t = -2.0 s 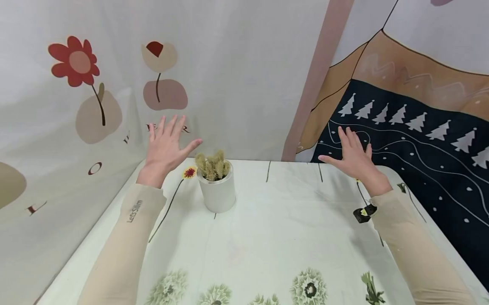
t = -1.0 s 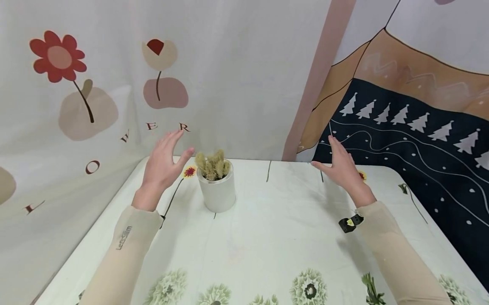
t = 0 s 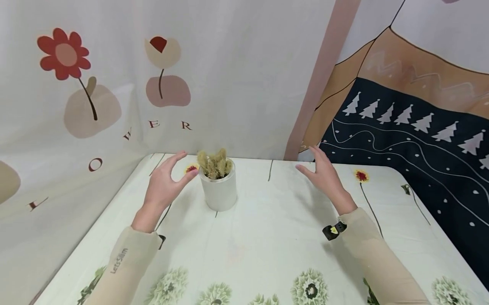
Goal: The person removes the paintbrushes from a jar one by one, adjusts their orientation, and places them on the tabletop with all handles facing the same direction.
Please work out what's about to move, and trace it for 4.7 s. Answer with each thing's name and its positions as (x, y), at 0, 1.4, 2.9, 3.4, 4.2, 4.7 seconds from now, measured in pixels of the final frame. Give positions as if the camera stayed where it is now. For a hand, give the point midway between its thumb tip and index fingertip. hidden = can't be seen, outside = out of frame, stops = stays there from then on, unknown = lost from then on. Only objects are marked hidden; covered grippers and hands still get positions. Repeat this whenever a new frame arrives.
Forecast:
narrow orange-handled paintbrush: hidden hidden (225, 164) (228, 158) (242, 139) (254, 141)
left hand: (184, 162) (199, 176) stops
right hand: (298, 156) (260, 160) (222, 162) (226, 148) (245, 117) (255, 117)

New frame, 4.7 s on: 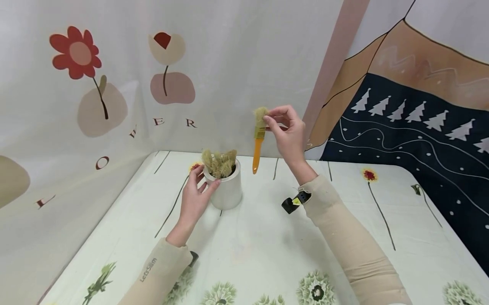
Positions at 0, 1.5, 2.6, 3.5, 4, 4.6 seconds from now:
narrow orange-handled paintbrush: (259, 140) (278, 151) (273, 174) (271, 178) (272, 191) (272, 191)
right hand: (261, 115) (276, 134) (271, 158) (270, 165) stops

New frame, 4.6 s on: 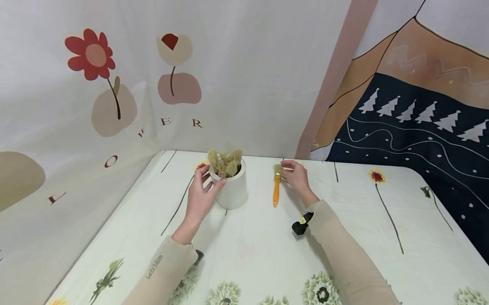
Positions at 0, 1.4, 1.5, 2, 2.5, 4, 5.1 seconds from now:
narrow orange-handled paintbrush: (237, 158) (237, 158) (237, 158) (237, 158) (237, 158) (234, 163) (274, 146)
right hand: (274, 167) (257, 164) (255, 164) (246, 161) (234, 163) (232, 152) (277, 127)

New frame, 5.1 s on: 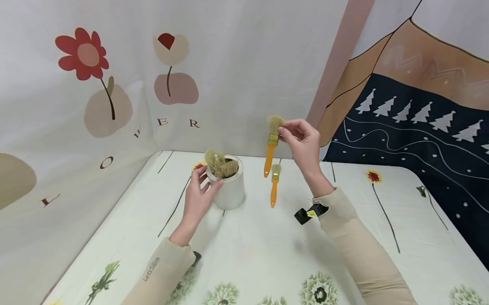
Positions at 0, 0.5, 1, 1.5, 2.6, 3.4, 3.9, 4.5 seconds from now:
narrow orange-handled paintbrush: (271, 147) (285, 153) (290, 161) (288, 170) (285, 181) stops
right hand: (275, 128) (287, 132) (290, 142) (289, 150) (284, 164) (286, 163) (286, 161) (281, 162)

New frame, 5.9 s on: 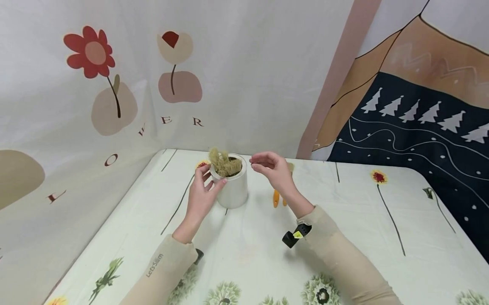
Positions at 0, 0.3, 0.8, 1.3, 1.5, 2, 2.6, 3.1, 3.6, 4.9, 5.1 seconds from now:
wide orange-handled paintbrush: (235, 168) (235, 168) (234, 167) (233, 169) (233, 169) (234, 166) (244, 155) (274, 147) (298, 163) (300, 180) (300, 181)
right hand: (245, 162) (235, 161) (230, 165) (228, 168) (227, 170) (228, 165) (244, 139) (279, 125) (300, 138) (300, 165) (300, 167)

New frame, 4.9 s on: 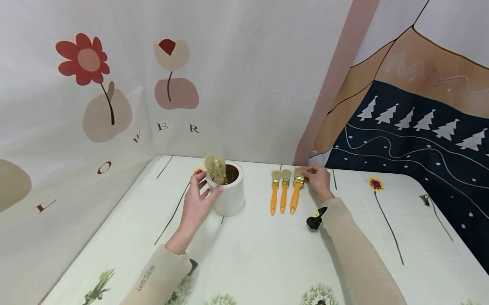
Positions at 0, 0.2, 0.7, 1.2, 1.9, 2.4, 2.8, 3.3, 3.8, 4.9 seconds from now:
right hand: (297, 171) (297, 173) (296, 174) (298, 172) (292, 172) (270, 170) (250, 168) (222, 170) (213, 175) (216, 166)

